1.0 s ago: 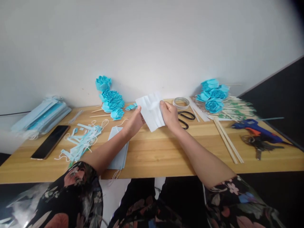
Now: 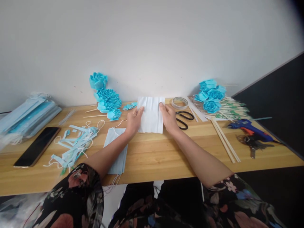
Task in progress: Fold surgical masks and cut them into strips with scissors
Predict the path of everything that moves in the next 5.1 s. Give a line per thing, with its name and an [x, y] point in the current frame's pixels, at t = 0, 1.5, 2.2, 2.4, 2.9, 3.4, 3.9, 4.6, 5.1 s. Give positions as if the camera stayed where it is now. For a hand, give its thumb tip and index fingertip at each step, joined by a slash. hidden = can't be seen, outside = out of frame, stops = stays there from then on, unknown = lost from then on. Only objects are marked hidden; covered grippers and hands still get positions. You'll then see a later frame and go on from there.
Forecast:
blue surgical mask with edges trimmed off: [151, 115] [153, 109] [153, 107] [152, 109] [151, 114] [152, 112] [151, 112] [149, 112] [150, 119]
left hand: [142, 107]/[142, 113] [146, 107]/[146, 112] [142, 106]/[142, 111] [145, 107]/[145, 109] [143, 108]/[142, 107] [142, 106]/[143, 108] [141, 108]/[142, 104] [140, 105]/[137, 106] [147, 112]/[149, 112]
right hand: [160, 102]/[165, 113] [162, 101]/[166, 112] [164, 101]/[167, 113] [163, 102]/[167, 113] [160, 107]/[160, 107] [161, 104]/[158, 105] [159, 108]/[157, 102] [156, 110]/[155, 108] [148, 117]/[149, 113]

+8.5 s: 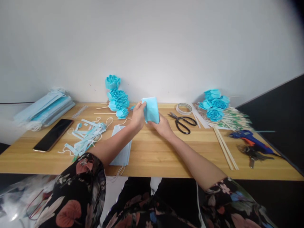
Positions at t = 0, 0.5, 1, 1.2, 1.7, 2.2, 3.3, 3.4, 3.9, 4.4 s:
blue surgical mask with edges trimmed off: [152, 110] [153, 121] [154, 129] [154, 129] [148, 118] [148, 113] stops
left hand: [146, 101]/[145, 106] [151, 112]/[150, 114] [158, 119]/[156, 117] [159, 120]/[157, 117] [147, 110]/[147, 113] [144, 108]/[146, 113] [143, 108]/[142, 114] [144, 108]/[143, 114] [144, 108]/[142, 115] [143, 107]/[139, 116]
right hand: [148, 121]/[150, 116] [163, 109]/[158, 105] [157, 114]/[158, 117] [157, 114]/[158, 117] [153, 116]/[150, 111] [151, 122]/[153, 124] stops

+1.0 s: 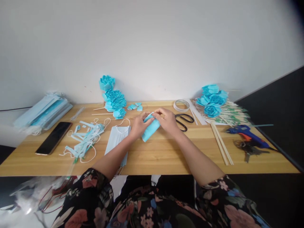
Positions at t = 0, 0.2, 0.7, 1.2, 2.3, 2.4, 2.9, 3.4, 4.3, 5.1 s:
blue surgical mask with edges trimmed off: [151, 129] [150, 129] [144, 118] [144, 113] [142, 111] [142, 111] [144, 111] [143, 110] [142, 112] [153, 118]
left hand: [154, 119]/[152, 116] [155, 119]/[154, 116] [143, 110]/[144, 113] [139, 109]/[142, 113] [139, 108]/[138, 114] [140, 108]/[139, 113] [139, 108]/[138, 115] [138, 107]/[136, 116] [139, 108]/[138, 115] [152, 116]/[147, 121]
right hand: [153, 113]/[154, 116] [153, 113]/[154, 117] [148, 116]/[146, 110] [148, 121]/[150, 123] [148, 121]/[151, 122] [148, 120]/[151, 122] [148, 120]/[149, 120] [148, 120]/[150, 121] [150, 117]/[147, 117] [151, 106]/[152, 109]

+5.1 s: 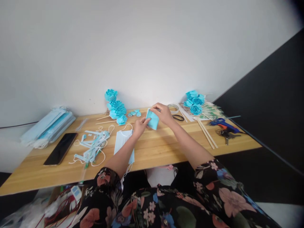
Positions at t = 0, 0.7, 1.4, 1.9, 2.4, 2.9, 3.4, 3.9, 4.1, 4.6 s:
blue surgical mask with edges trimmed off: [152, 119] [159, 119] [149, 119] [144, 118] [145, 121] [148, 127] [149, 128] [139, 118] [141, 117] [138, 118]
left hand: [151, 118]/[148, 123] [157, 124]/[153, 126] [146, 114]/[143, 117] [138, 111]/[137, 117] [141, 113]/[141, 116] [149, 117]/[147, 120] [153, 119]/[150, 121] [137, 112]/[136, 114] stops
right hand: [150, 109]/[151, 112] [159, 108]/[159, 111] [148, 118]/[148, 112] [145, 128]/[145, 126] [151, 121]/[148, 117] [145, 113]/[147, 116] [148, 114]/[149, 116] [140, 122]/[140, 119] [141, 124]/[142, 125] [140, 128]/[141, 129]

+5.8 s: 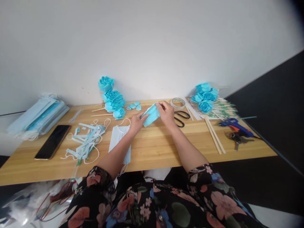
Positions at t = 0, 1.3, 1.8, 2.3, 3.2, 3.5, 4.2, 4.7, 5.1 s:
blue surgical mask with edges trimmed off: [152, 115] [155, 112] [156, 113] [154, 115] [146, 113] [140, 112] [137, 113] [148, 119] [147, 123]
left hand: [149, 114]/[145, 119] [148, 113]/[145, 115] [150, 116]/[146, 117] [147, 113]/[147, 112] [143, 109]/[141, 112] [135, 105]/[133, 111] [133, 105]/[132, 112] [147, 112]/[145, 114] [151, 115]/[148, 111]
right hand: [156, 104]/[156, 108] [162, 101]/[162, 106] [164, 100]/[163, 105] [160, 102]/[160, 106] [143, 117]/[143, 116] [141, 121]/[144, 123] [144, 116]/[142, 119] [148, 110]/[148, 112] [149, 110]/[149, 112]

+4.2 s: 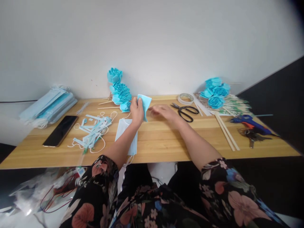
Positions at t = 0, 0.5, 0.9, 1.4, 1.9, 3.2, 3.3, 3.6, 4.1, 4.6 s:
blue surgical mask with edges trimmed off: [145, 105] [156, 112] [155, 116] [155, 116] [152, 109] [146, 105] [145, 105] [144, 104] [142, 103] [140, 102]
black-handled scissors: [183, 111] [183, 111] [183, 111] [183, 111] [183, 111] [183, 111] [183, 111] [183, 111] [180, 112] [176, 111]
left hand: [142, 96]/[140, 104] [155, 104]/[153, 107] [159, 107]/[156, 104] [161, 109]/[154, 112] [155, 103]/[151, 106] [146, 98]/[143, 104] [145, 98]/[142, 103] unknown
right hand: [152, 108]/[149, 112] [156, 102]/[156, 104] [157, 102]/[157, 105] [157, 103]/[156, 105] [161, 97]/[159, 108] [146, 115]/[154, 121] [146, 117]/[153, 122] [147, 120]/[153, 122] [185, 113]/[184, 109] [176, 115]/[175, 105]

